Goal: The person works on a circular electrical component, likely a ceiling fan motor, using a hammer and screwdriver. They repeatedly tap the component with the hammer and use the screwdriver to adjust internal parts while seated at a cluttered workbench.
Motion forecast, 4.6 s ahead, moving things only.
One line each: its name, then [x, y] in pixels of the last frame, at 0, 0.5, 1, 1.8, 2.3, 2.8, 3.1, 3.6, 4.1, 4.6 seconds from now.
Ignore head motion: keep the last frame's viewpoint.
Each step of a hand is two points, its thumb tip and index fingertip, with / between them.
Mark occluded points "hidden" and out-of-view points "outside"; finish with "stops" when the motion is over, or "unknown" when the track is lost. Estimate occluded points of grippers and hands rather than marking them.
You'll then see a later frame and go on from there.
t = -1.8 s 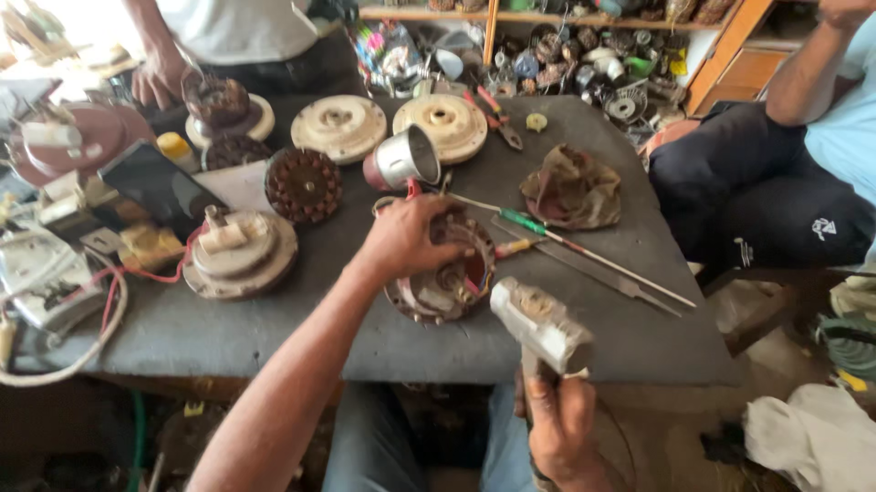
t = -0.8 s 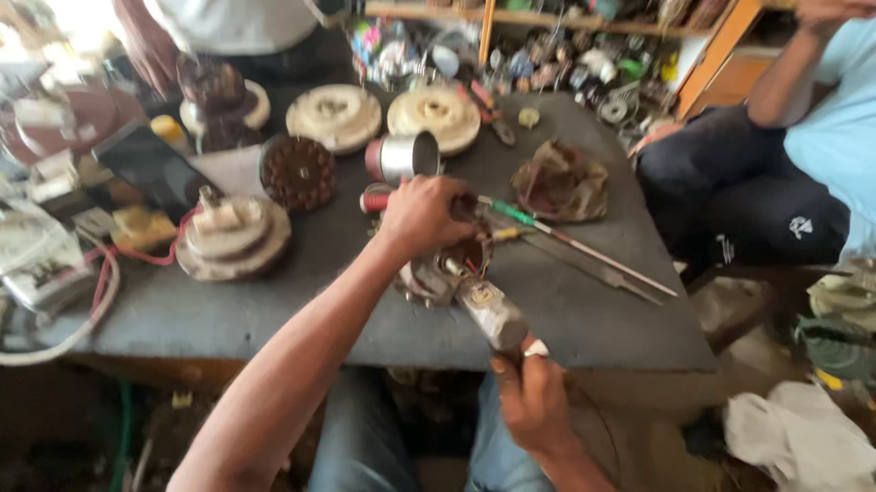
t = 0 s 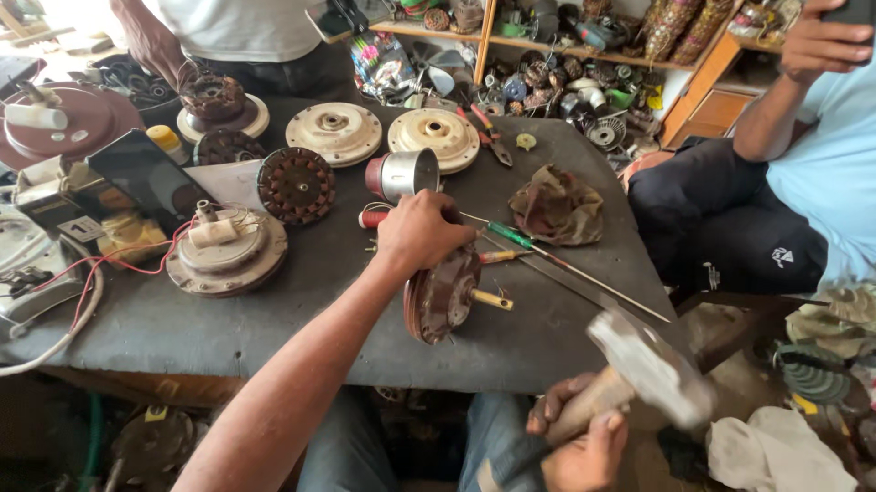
brown ceiling fan motor: [441, 287] [441, 277] [434, 268] [450, 289] [452, 358] [444, 322] [437, 311] [438, 290] [439, 282] [441, 292]
hammer with wooden handle: [591, 403] [558, 399] [547, 389] [586, 336] [586, 271] [596, 302] [596, 302] [600, 274] [576, 460] [572, 450]
left hand: [470, 232]/[452, 223] [475, 225]/[459, 213] [453, 218]/[439, 207] [454, 275]/[458, 244] [471, 398]/[445, 298] [450, 354]/[440, 283] [441, 343]/[413, 272] [469, 277]/[471, 225] [466, 268]/[467, 223] [462, 265]/[455, 229]
right hand: [593, 407]/[564, 385] [588, 407]/[546, 396] [554, 379]/[521, 369] [567, 347]/[571, 336] [567, 269]/[588, 258] [466, 395]/[504, 310] [489, 358]/[501, 309] [575, 257]/[592, 253] [525, 398]/[507, 388] [536, 396]/[519, 386]

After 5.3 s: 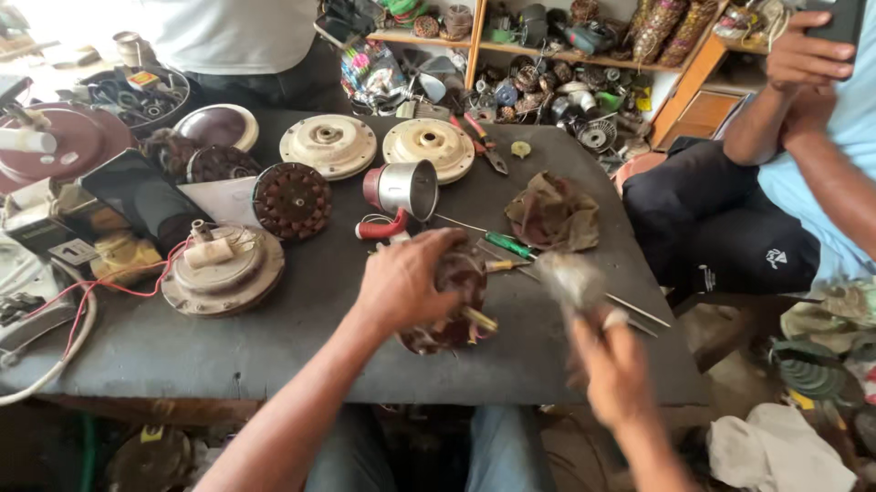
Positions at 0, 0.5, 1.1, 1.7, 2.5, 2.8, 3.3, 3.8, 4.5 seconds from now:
brown ceiling fan motor: [441, 301] [464, 318] [453, 336] [462, 318] [483, 334] [481, 350] [459, 344] stops
hammer with wooden handle: [589, 328] [589, 291] [596, 323] [596, 323] [624, 312] [619, 344] [611, 260] [618, 259] [618, 259]
long green-handled screwdriver: [527, 253] [527, 253] [527, 253] [527, 253] [527, 253] [527, 253] [527, 253] [562, 209] [606, 155]
small red and yellow screwdriver: [501, 265] [501, 265] [501, 265] [501, 265] [501, 265] [501, 265] [508, 264] [405, 211] [365, 221]
left hand: [457, 297]/[457, 246] [483, 275]/[479, 256] [439, 287]/[407, 271] [435, 281]/[416, 296] [435, 270]/[432, 308] [439, 286]/[420, 314] [495, 269]/[503, 255] [408, 206]/[417, 208] [370, 216]/[382, 217]
right hand: [576, 327]/[572, 328] [552, 282]/[561, 264] [501, 342]/[495, 313] [502, 286]/[492, 279] [573, 245]/[593, 228] [591, 297]/[617, 267] [599, 213]/[609, 202] [569, 258]/[575, 257] [649, 232]/[621, 227]

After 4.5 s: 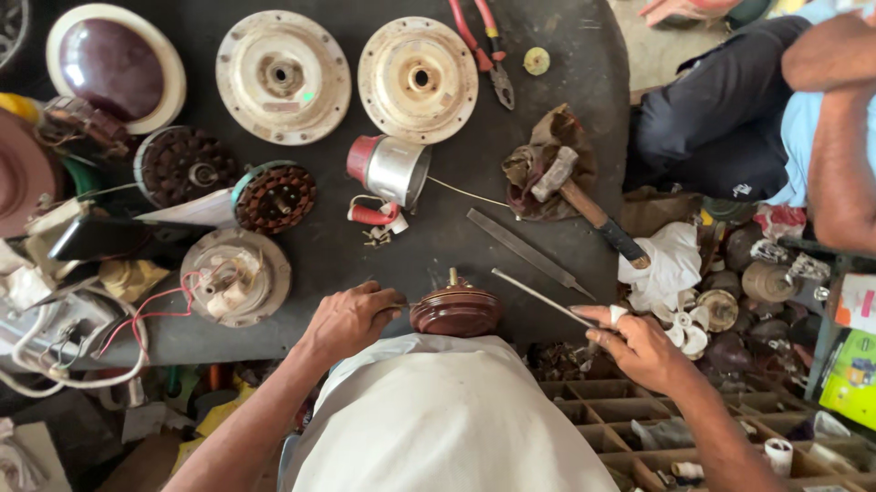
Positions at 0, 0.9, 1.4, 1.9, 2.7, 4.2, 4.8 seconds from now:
long green-handled screwdriver: [575, 316] [615, 239] [635, 305] [636, 316] [628, 322] [624, 317] [625, 312]
right hand: [590, 333]/[579, 309] [532, 277]/[527, 276] [529, 299]/[520, 299] [546, 303]/[533, 299] [533, 310]/[527, 307] [541, 311]/[543, 302] [559, 315]/[544, 297]

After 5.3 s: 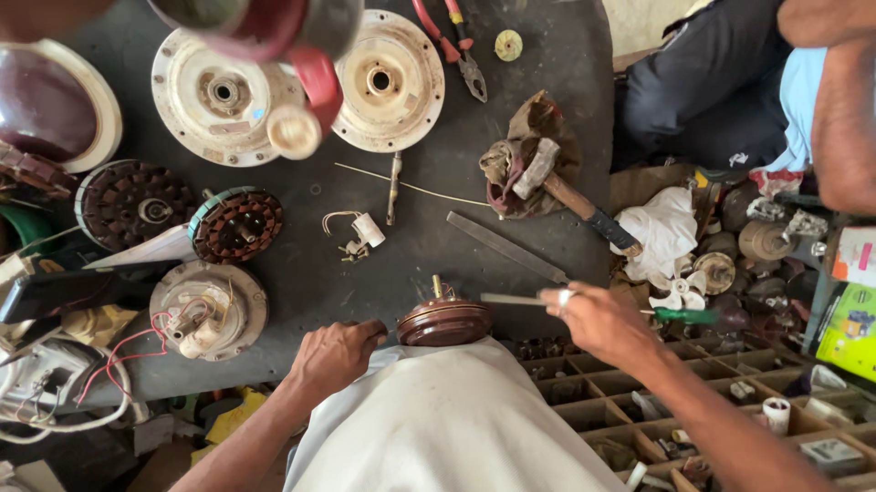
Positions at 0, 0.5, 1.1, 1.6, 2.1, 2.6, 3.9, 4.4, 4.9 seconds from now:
long green-handled screwdriver: [602, 307] [550, 311] [623, 315] [624, 306] [606, 324] [603, 276] [598, 333] [619, 278] [621, 218]
small red and yellow screwdriver: [381, 333] [380, 334] [376, 339] [379, 335] [376, 339] [384, 355] [382, 349] [394, 339] [419, 341]
left hand: [380, 336]/[383, 331] [380, 338]/[383, 331] [375, 346]/[371, 341] [382, 347]/[371, 341] [384, 338]/[377, 339] [391, 348]/[382, 349] [387, 341]/[378, 339] [393, 346]/[387, 344] [418, 345]/[409, 340]
right hand: [561, 305]/[548, 292] [545, 352]/[541, 329] [666, 325]/[645, 306] [648, 316]/[653, 299] [622, 324]/[657, 341] [621, 281]/[639, 270] [542, 318]/[554, 324] [542, 288]/[549, 287] [539, 262]/[550, 257]

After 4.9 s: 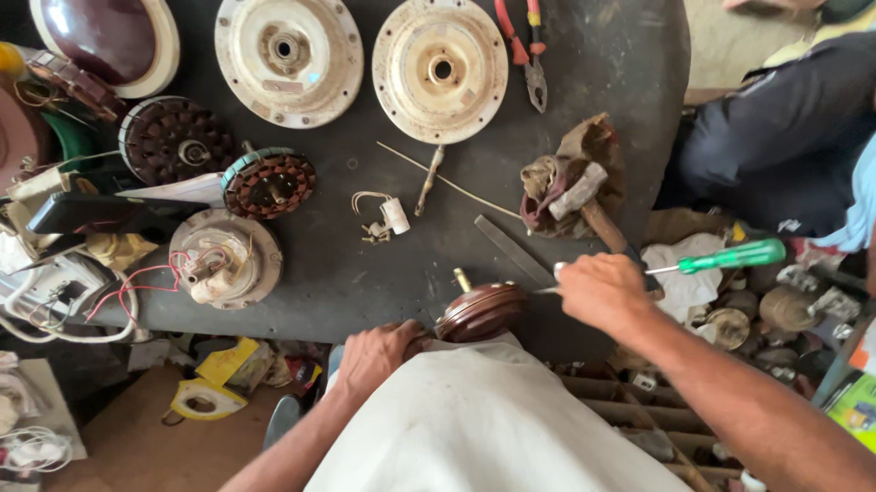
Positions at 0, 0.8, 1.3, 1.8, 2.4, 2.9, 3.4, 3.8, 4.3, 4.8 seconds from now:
brown ceiling fan motor: [480, 312] [480, 312] [480, 312] [480, 312] [480, 312] [483, 322] [443, 388] [430, 419] [409, 421] [432, 417]
hammer with wooden handle: [612, 239] [612, 239] [612, 239] [612, 239] [612, 239] [612, 239] [628, 238] [540, 346] [505, 340] [558, 313]
long green-handled screwdriver: [657, 271] [667, 263] [662, 259] [651, 350] [571, 354] [564, 248] [548, 274] stops
small red and yellow screwdriver: [418, 336] [422, 328] [421, 330] [410, 340] [373, 295] [474, 241] stops
left hand: [418, 344]/[410, 336] [421, 335]/[411, 331] [417, 333]/[410, 333] [417, 333]/[410, 337] [385, 290]/[383, 293] [490, 316]/[450, 273] [445, 399]/[393, 335] [432, 418]/[379, 331] [419, 412]/[364, 320] [426, 423]/[389, 326]
right hand: [561, 294]/[574, 292] [575, 287]/[582, 283] [576, 288]/[582, 285] [574, 326]/[583, 338] [532, 338]/[535, 347] [554, 247]/[559, 226] [617, 250]/[638, 231] [549, 352]/[532, 348] [494, 348]/[505, 343] [561, 343]/[546, 342]

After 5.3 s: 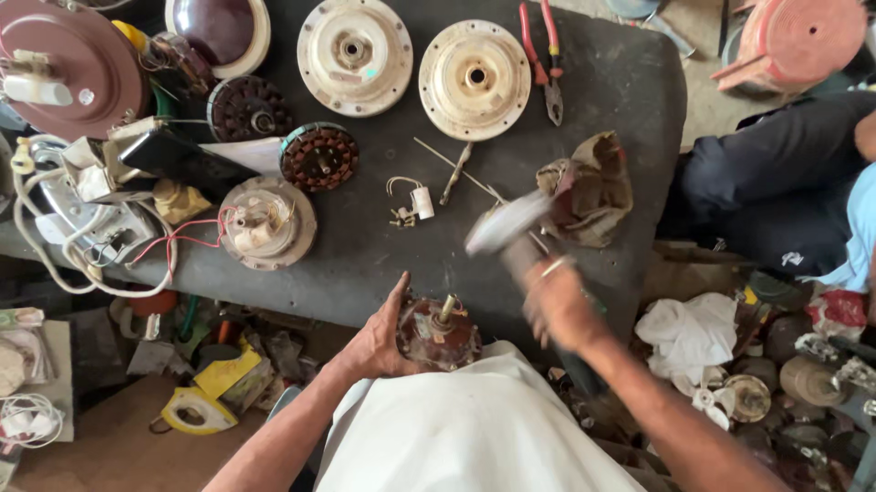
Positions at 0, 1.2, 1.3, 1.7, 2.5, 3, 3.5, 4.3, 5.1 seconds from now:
brown ceiling fan motor: [438, 333] [453, 323] [458, 317] [466, 300] [457, 293] [468, 289] [442, 272] stops
hammer with wooden handle: [537, 276] [586, 255] [607, 247] [603, 260] stops
long green-handled screwdriver: [541, 243] [541, 243] [541, 243] [541, 243] [541, 243] [541, 243] [563, 70] [542, 89] [578, 201]
small red and yellow screwdriver: [484, 232] [484, 232] [484, 232] [484, 232] [484, 232] [484, 232] [445, 189] [381, 260] [384, 272]
left hand: [428, 374]/[404, 272] [449, 349]/[432, 272] [453, 339]/[441, 284] [447, 276]/[443, 268] [401, 308]/[404, 302] [466, 226]/[471, 204] [455, 178]/[451, 167] [378, 253]/[389, 246] [385, 262]/[397, 255]
right hand: [536, 269]/[535, 272] [573, 254]/[593, 235] [592, 254]/[615, 233] [507, 308]/[521, 275] [505, 301]/[508, 281] [515, 301]/[519, 282] [535, 233]/[542, 223] [560, 286]/[544, 276] [535, 312]/[534, 311]

